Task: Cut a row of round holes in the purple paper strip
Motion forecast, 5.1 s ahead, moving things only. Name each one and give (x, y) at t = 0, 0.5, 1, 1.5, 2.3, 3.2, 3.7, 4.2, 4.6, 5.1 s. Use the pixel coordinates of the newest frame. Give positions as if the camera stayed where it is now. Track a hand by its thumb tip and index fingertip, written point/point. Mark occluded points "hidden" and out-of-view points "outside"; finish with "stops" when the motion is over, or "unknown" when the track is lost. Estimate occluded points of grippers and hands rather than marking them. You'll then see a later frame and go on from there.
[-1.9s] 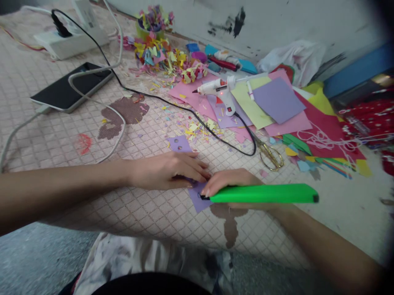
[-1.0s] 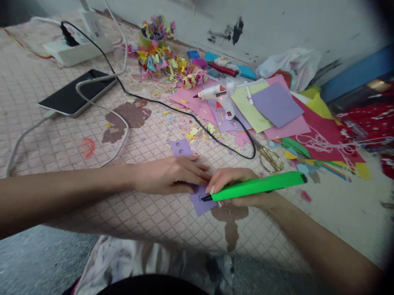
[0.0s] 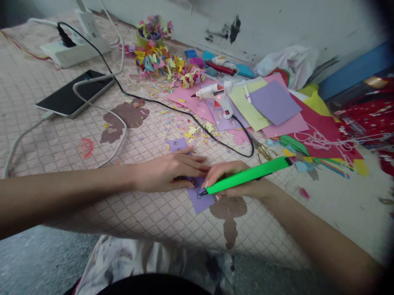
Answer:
green utility knife: (246, 176) (245, 176) (255, 175) (272, 187) (269, 216) (264, 216) (270, 210) (268, 211) (268, 214) (276, 208)
left hand: (198, 186)/(212, 184) (197, 187)/(211, 184) (197, 187)/(210, 182) (195, 195)/(208, 182) stops
right hand: (223, 198)/(207, 189) (222, 198)/(204, 188) (226, 193)/(216, 174) (235, 195)/(224, 172) (218, 205)/(208, 197) (215, 205)/(206, 201) (221, 203)/(211, 198) (218, 202)/(207, 197) (219, 201)/(207, 196) (222, 196)/(215, 185)

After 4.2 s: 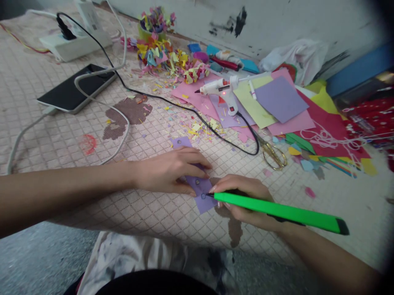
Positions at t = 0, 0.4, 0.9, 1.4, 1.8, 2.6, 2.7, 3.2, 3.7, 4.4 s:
green utility knife: (276, 211) (276, 214) (284, 208) (284, 208) (285, 207) (284, 210) (284, 210) (283, 213) stops
right hand: (223, 200)/(212, 195) (223, 199)/(212, 194) (227, 195)/(220, 184) (228, 195)/(220, 188) (228, 193)/(221, 184) (228, 193)/(220, 187) stops

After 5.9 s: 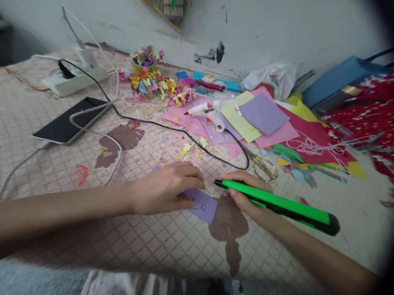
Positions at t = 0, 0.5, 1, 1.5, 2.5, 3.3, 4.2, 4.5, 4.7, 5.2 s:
green utility knife: (275, 202) (273, 203) (280, 230) (277, 232) (275, 234) (278, 233) (284, 230) (281, 229) (281, 227) (287, 227)
left hand: (197, 205)/(205, 196) (200, 209)/(208, 195) (197, 202)/(205, 194) (198, 203)/(205, 194) (198, 201)/(205, 195) (199, 203)/(205, 194) (196, 202)/(205, 194) (195, 209)/(201, 192) (185, 201)/(199, 185) (184, 203)/(184, 192)
right hand: (229, 188)/(222, 181) (229, 194)/(223, 179) (228, 212)/(219, 203) (223, 215)/(214, 204) (223, 213)/(213, 204) (224, 213)/(214, 206) (228, 210)/(219, 200) (226, 209)/(218, 199) (227, 209)/(218, 198) (230, 205)/(224, 195)

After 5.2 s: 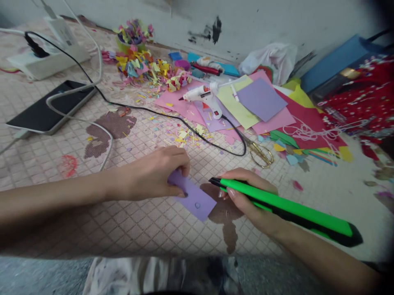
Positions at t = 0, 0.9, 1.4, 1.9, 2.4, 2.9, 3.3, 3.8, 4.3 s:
green utility knife: (282, 206) (264, 177) (259, 192) (257, 192) (256, 192) (252, 191) (255, 178) stops
purple paper strip with circles: (179, 183) (169, 206) stops
left hand: (181, 190)/(181, 179) (179, 184)/(188, 168) (188, 189)/(184, 188) (188, 187)/(187, 187) (187, 187)/(187, 187) (186, 188)/(192, 185) (183, 210)/(196, 190) (183, 211)/(197, 196) (183, 211)/(197, 197)
right hand: (227, 189)/(221, 180) (219, 171)/(214, 162) (213, 183)/(205, 173) (212, 183)/(203, 175) (211, 185)/(202, 177) (213, 188)/(202, 182) (215, 179)/(207, 170) (214, 184)/(205, 180) (214, 183)/(205, 179)

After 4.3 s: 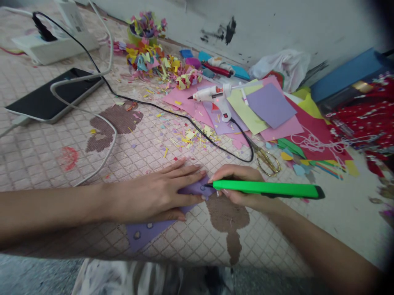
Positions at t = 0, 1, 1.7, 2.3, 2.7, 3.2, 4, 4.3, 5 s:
green utility knife: (265, 188) (263, 187) (262, 191) (265, 191) (269, 198) (270, 177) (263, 169) (262, 169) (259, 161)
left hand: (186, 216)/(201, 202) (186, 215)/(201, 202) (186, 215)/(202, 201) (186, 214)/(202, 200) (186, 216)/(201, 199) (188, 215)/(208, 189) (184, 158)/(171, 171) (180, 146)/(179, 157) (187, 185)/(195, 187)
right hand: (220, 188)/(212, 184) (219, 188)/(212, 184) (219, 191)/(210, 186) (223, 187)/(212, 185) (222, 189)/(215, 185) (230, 170)/(227, 162) (229, 165)/(223, 162) (227, 166)/(221, 165) (226, 167)/(218, 162)

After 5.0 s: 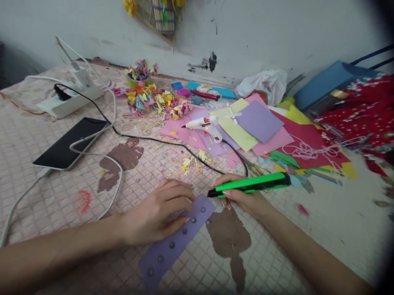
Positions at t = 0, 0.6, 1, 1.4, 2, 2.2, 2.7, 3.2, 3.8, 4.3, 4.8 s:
green utility knife: (250, 184) (250, 182) (253, 182) (257, 181) (258, 186) (265, 201) (268, 229) (270, 233) (267, 233) (266, 240) (266, 231)
left hand: (187, 215)/(195, 216) (184, 253)/(208, 222) (193, 245)/(208, 217) (206, 223)/(208, 227) (183, 175)/(181, 178) (190, 206)/(194, 200) (188, 230)/(203, 207) (172, 245)/(202, 227) (174, 247)/(206, 227) stops
right hand: (222, 192)/(214, 186) (223, 186)/(218, 179) (228, 182)/(223, 175) (234, 180)/(228, 171) (232, 185)/(226, 178) (227, 196)/(222, 189) (223, 216)/(214, 206) (222, 214)/(214, 206) (221, 216)/(212, 207) (219, 218)/(209, 210) (220, 216)/(212, 206)

